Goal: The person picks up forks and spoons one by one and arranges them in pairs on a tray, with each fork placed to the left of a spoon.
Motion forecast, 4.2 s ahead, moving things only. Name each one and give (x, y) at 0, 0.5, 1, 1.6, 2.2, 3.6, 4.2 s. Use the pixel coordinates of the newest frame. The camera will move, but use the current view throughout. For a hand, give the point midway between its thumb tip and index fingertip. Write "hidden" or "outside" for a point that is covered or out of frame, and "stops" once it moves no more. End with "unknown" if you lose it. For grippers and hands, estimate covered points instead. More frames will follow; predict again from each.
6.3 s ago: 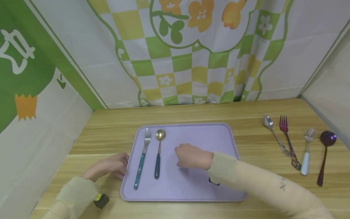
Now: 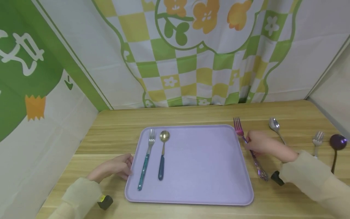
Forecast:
ornate iridescent purple fork: (250, 150) (229, 153) (210, 156) (192, 158) (180, 157) (177, 158) (177, 158)
right hand: (241, 145) (220, 148) (203, 152) (185, 153) (176, 154) (173, 154) (173, 153)

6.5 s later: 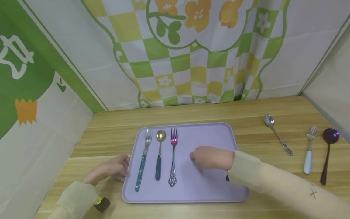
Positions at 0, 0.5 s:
right hand: (192, 162) (207, 160)

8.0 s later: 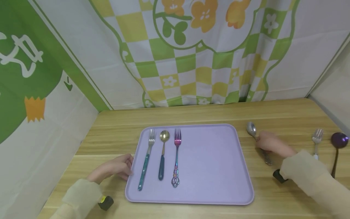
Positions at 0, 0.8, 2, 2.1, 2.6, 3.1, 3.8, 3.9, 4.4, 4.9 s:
ornate silver spoon: (259, 143) (235, 143) (200, 153) (199, 153) (193, 153) (191, 153) stops
right hand: (252, 144) (230, 146) (195, 153) (194, 153) (187, 152) (185, 152) stops

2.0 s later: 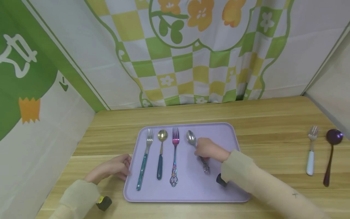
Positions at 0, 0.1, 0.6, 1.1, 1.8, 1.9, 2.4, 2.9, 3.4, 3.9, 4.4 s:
ornate silver spoon: (199, 152) (197, 152) (191, 152) stops
right hand: (193, 152) (192, 152) (185, 151) (183, 151) (182, 151) (182, 152) (182, 152) (182, 152) (182, 152) (182, 154) (191, 154)

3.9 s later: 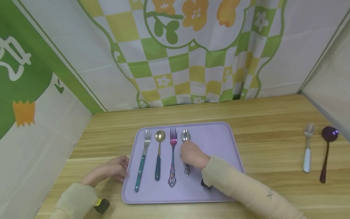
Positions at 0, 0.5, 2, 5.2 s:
right hand: (180, 155) (188, 154) (238, 142) unknown

